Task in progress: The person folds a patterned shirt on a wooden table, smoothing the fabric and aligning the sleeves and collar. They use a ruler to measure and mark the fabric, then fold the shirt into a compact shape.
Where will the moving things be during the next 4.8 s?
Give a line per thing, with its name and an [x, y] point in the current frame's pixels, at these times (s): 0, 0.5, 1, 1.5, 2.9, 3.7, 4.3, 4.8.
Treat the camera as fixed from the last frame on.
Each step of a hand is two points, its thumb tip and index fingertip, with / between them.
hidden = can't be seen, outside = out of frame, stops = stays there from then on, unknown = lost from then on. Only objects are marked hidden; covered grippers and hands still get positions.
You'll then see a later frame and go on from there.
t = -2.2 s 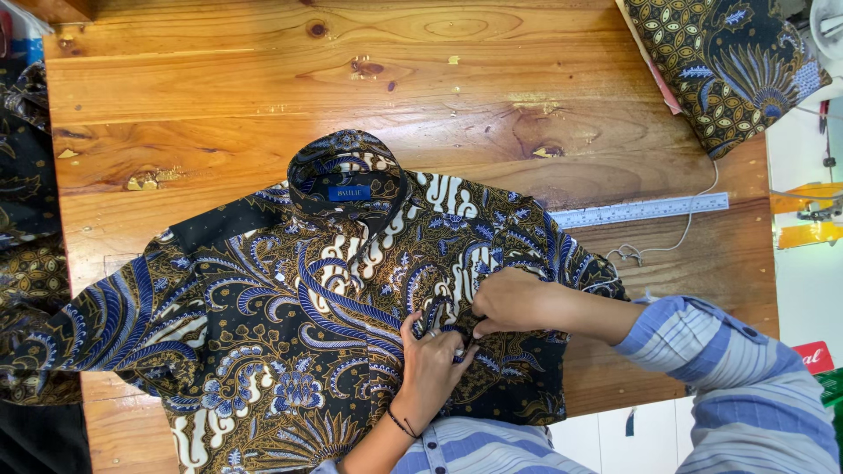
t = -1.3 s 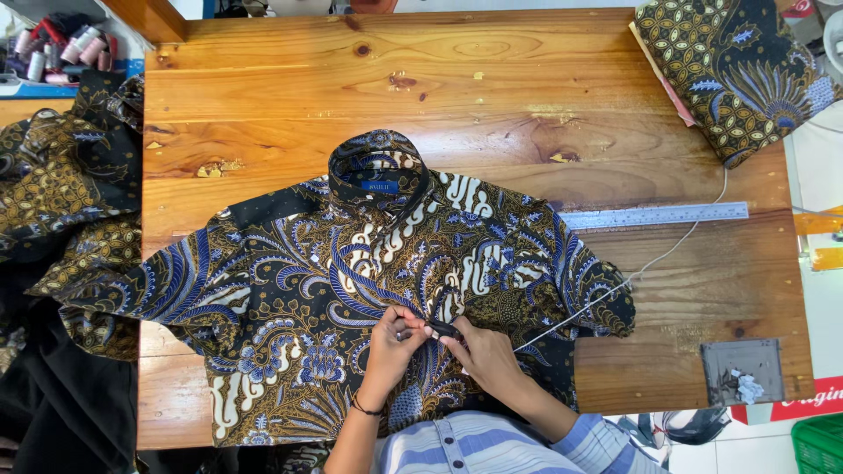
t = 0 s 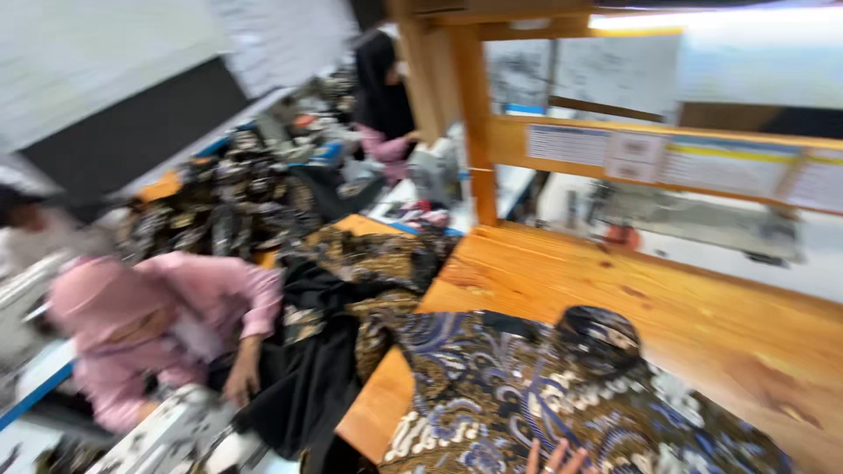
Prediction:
black, gold and blue batik shirt with collar: [580, 415] [515, 375] [515, 375] [560, 463] [569, 443] [585, 446] [572, 441] [578, 437]

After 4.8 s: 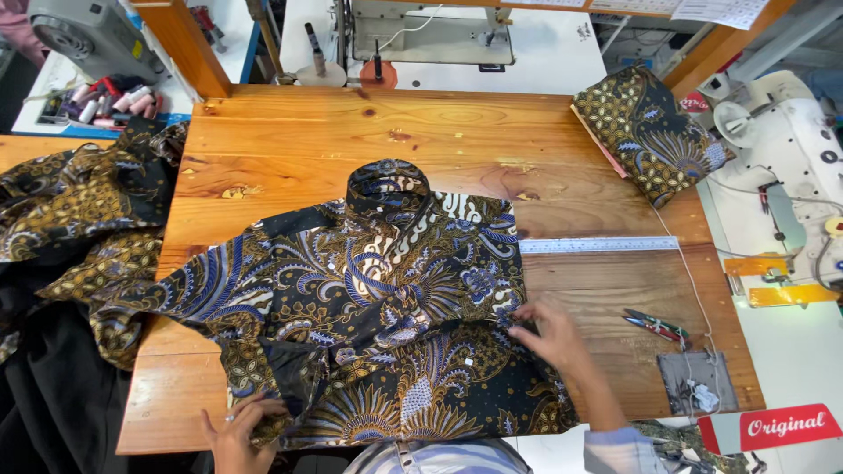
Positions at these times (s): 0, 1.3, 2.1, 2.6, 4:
left hand: [281, 433]/[284, 406] [263, 413]/[255, 405] [263, 424]/[255, 410] [260, 418]/[254, 407] [261, 405]/[260, 415]
right hand: [516, 325]/[519, 306] [484, 277]/[491, 243] [617, 278]/[638, 265] [419, 304]/[424, 274] [335, 369]/[330, 355]

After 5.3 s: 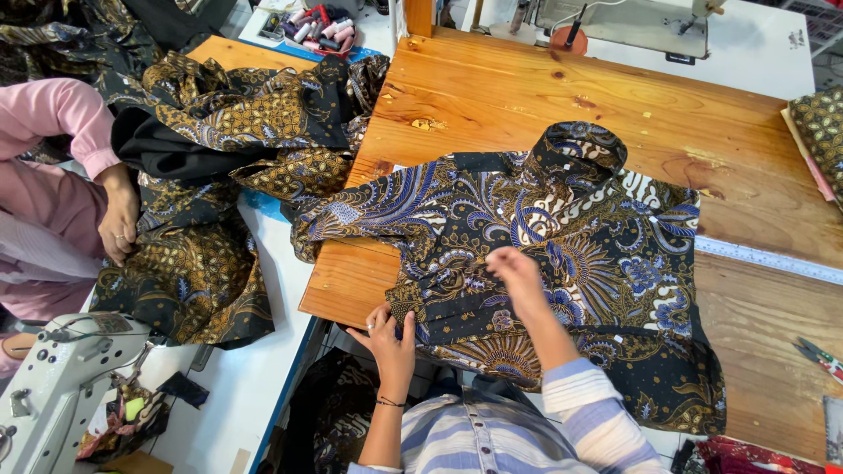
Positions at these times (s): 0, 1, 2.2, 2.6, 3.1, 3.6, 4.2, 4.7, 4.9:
left hand: [412, 316]/[404, 326] [332, 316]/[368, 309] [450, 284]/[447, 288] [384, 297]/[401, 293] [403, 311]/[391, 287] [404, 312]/[394, 287] stops
right hand: [495, 257]/[494, 258] [452, 293]/[446, 290] [483, 265]/[461, 268] [478, 266]/[454, 269] [475, 297]/[473, 267] [555, 270]/[573, 243] [483, 346]/[484, 342] unknown

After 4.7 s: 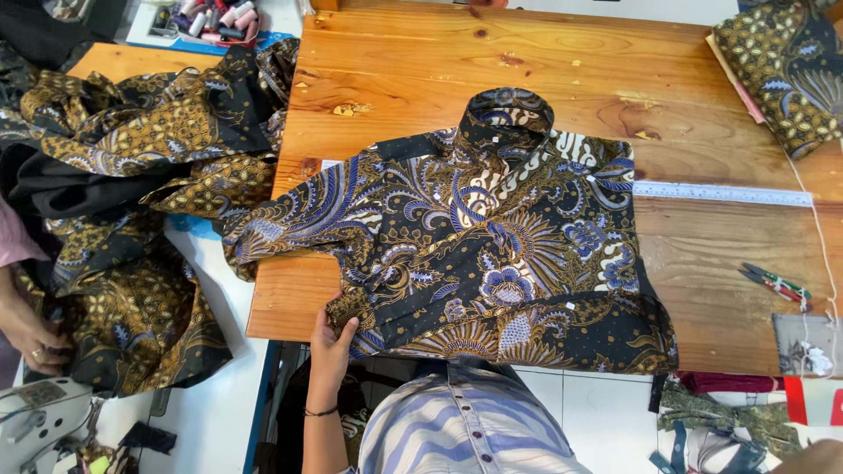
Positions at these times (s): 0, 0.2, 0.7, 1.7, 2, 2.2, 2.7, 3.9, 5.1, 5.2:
black, gold and blue batik shirt with collar: [494, 250] [497, 251] [485, 252] [491, 246] [478, 253] [481, 258] [479, 233] [481, 241] [495, 259] [496, 260]
left hand: [357, 318]/[342, 292] [358, 319]/[344, 293] [352, 319]/[337, 294] [234, 245]/[261, 235] [267, 172]/[242, 162] [416, 230]/[432, 208] [361, 146]/[365, 146] [369, 159]/[373, 154] [394, 228]/[387, 196] [395, 277]/[384, 244]

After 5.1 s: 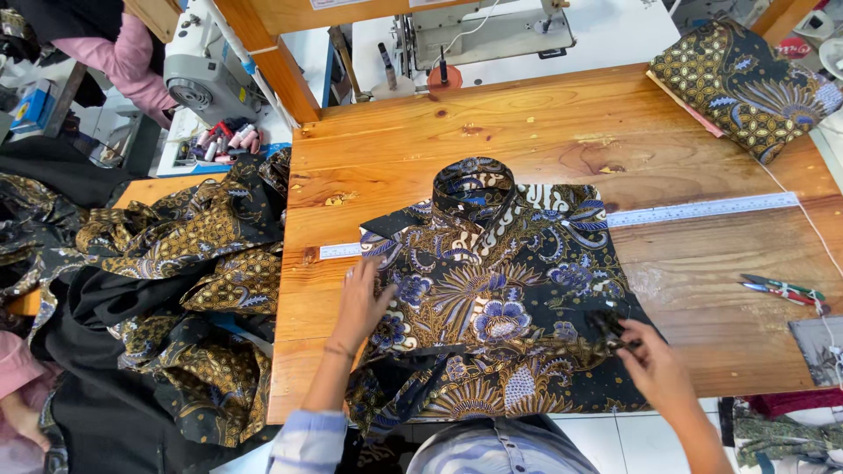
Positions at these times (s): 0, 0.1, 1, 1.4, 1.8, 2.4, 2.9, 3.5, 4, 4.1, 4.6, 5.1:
black, gold and blue batik shirt with collar: [490, 300] [491, 300] [490, 309] [479, 307] [472, 308] [473, 307] [482, 296] [477, 296] [488, 292] [487, 294] [484, 300] [493, 290]
left hand: [392, 288]/[380, 260] [399, 334]/[383, 304] [378, 353]/[367, 345] [365, 237]/[371, 231] [359, 231]/[352, 226] [404, 267]/[378, 238] [403, 257]/[370, 234] [399, 320]/[380, 287] [382, 357]/[383, 352] [378, 359]/[379, 355] [492, 329]/[475, 294] [534, 316]/[503, 274]
right hand: [624, 347]/[630, 319] [607, 351]/[611, 323] [678, 368]/[673, 364] [614, 373]/[642, 361] [654, 389]/[645, 374] [588, 371]/[612, 340] [606, 318]/[606, 308] [693, 379]/[690, 347] [724, 331]/[722, 329] [722, 334]/[721, 336] [702, 348]/[706, 334] [704, 352]/[700, 335]

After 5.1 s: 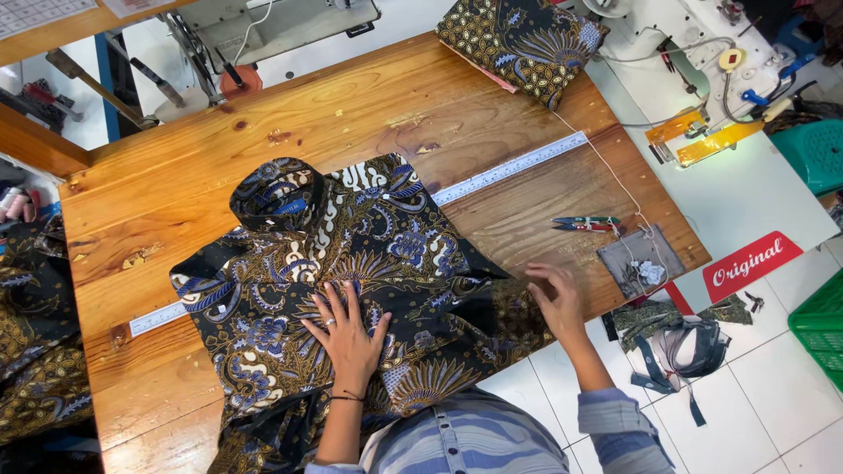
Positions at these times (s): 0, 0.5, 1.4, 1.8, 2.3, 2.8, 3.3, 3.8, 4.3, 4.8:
red and green thread snips on a string: [586, 224] [586, 224] [586, 224] [586, 224] [586, 224] [586, 224] [577, 208] [499, 284] [444, 295] [683, 188]
left hand: [389, 313]/[347, 282] [389, 312]/[347, 280] [467, 320]/[493, 295] [393, 317]/[382, 286] [497, 338]/[493, 310] [499, 340]/[494, 306] [403, 295]/[423, 287] [398, 296]/[418, 296] [406, 292]/[431, 295] [400, 293]/[422, 282]
right hand: [539, 291]/[531, 278] [523, 337]/[508, 325] [513, 310]/[502, 285] [519, 306]/[507, 295] [526, 312]/[511, 297] [526, 312]/[512, 300] [583, 220]/[591, 208] [480, 280]/[474, 274] [447, 292]/[432, 284] [661, 169]/[647, 185]

